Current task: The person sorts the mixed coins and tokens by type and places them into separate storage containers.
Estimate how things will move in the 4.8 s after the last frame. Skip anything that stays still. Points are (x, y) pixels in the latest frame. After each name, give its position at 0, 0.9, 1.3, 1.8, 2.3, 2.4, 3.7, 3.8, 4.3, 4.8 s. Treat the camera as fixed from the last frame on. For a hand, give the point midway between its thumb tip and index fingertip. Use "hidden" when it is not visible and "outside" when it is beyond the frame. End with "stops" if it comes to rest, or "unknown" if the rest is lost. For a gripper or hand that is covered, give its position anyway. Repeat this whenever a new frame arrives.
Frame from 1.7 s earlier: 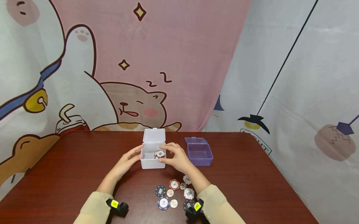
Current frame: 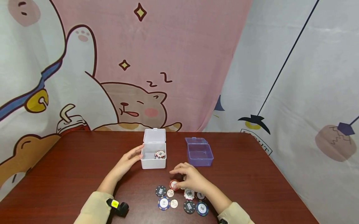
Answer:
red poker chip: (174, 185) (174, 185) (175, 185) (175, 184) (175, 181) (175, 181) (169, 160) (168, 159) (165, 151) (162, 149)
right hand: (175, 181) (176, 186) (176, 187) (177, 186) (177, 183) (177, 182) (171, 162) (170, 160) (168, 152) (164, 150)

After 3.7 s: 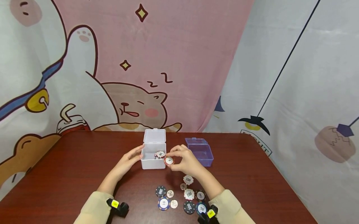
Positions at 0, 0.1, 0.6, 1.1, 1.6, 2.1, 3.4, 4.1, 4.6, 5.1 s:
red poker chip: (169, 161) (168, 159) (165, 151) (162, 150) (160, 149) (160, 154) stops
right hand: (171, 162) (170, 160) (168, 152) (164, 150) (162, 150) (162, 149) (162, 170) (164, 182) (164, 188) (164, 191)

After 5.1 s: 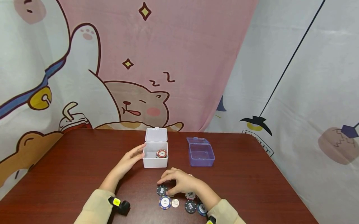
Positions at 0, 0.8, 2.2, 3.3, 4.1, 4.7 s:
black poker chip: (162, 190) (161, 190) (161, 181) (163, 156) (162, 150) (161, 149)
right hand: (165, 190) (164, 191) (164, 182) (166, 158) (164, 152) (164, 150)

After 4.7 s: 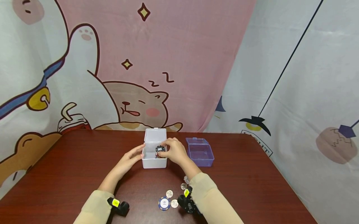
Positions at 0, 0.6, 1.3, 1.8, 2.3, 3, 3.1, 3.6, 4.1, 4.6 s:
right hand: (163, 150) (163, 149) (167, 155) (174, 163) (181, 171) (191, 180) (191, 180) stops

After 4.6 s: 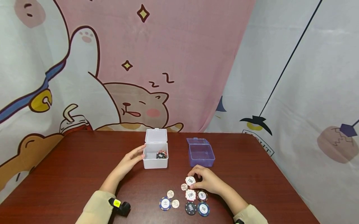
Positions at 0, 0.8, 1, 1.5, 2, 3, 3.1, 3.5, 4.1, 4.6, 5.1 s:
white 100 poker chip: (190, 181) (187, 178) (185, 177) (176, 168) (169, 157) (163, 149) (162, 149) (162, 150) (161, 149) (162, 153) (162, 153)
right hand: (192, 183) (189, 180) (186, 179) (178, 170) (171, 159) (165, 150) (165, 150) (164, 150) (164, 149) (164, 148) (165, 154)

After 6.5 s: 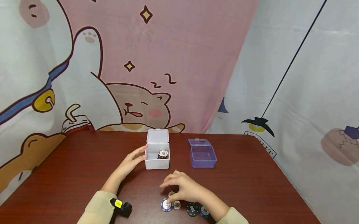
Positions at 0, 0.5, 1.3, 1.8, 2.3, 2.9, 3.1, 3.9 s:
blue and white poker chip: (167, 205) (167, 205) (166, 206) (166, 203) (166, 197) (165, 183) (165, 180) (163, 161)
right hand: (167, 196) (167, 207) (167, 209) (167, 207) (167, 199) (167, 185) (167, 182) (165, 163)

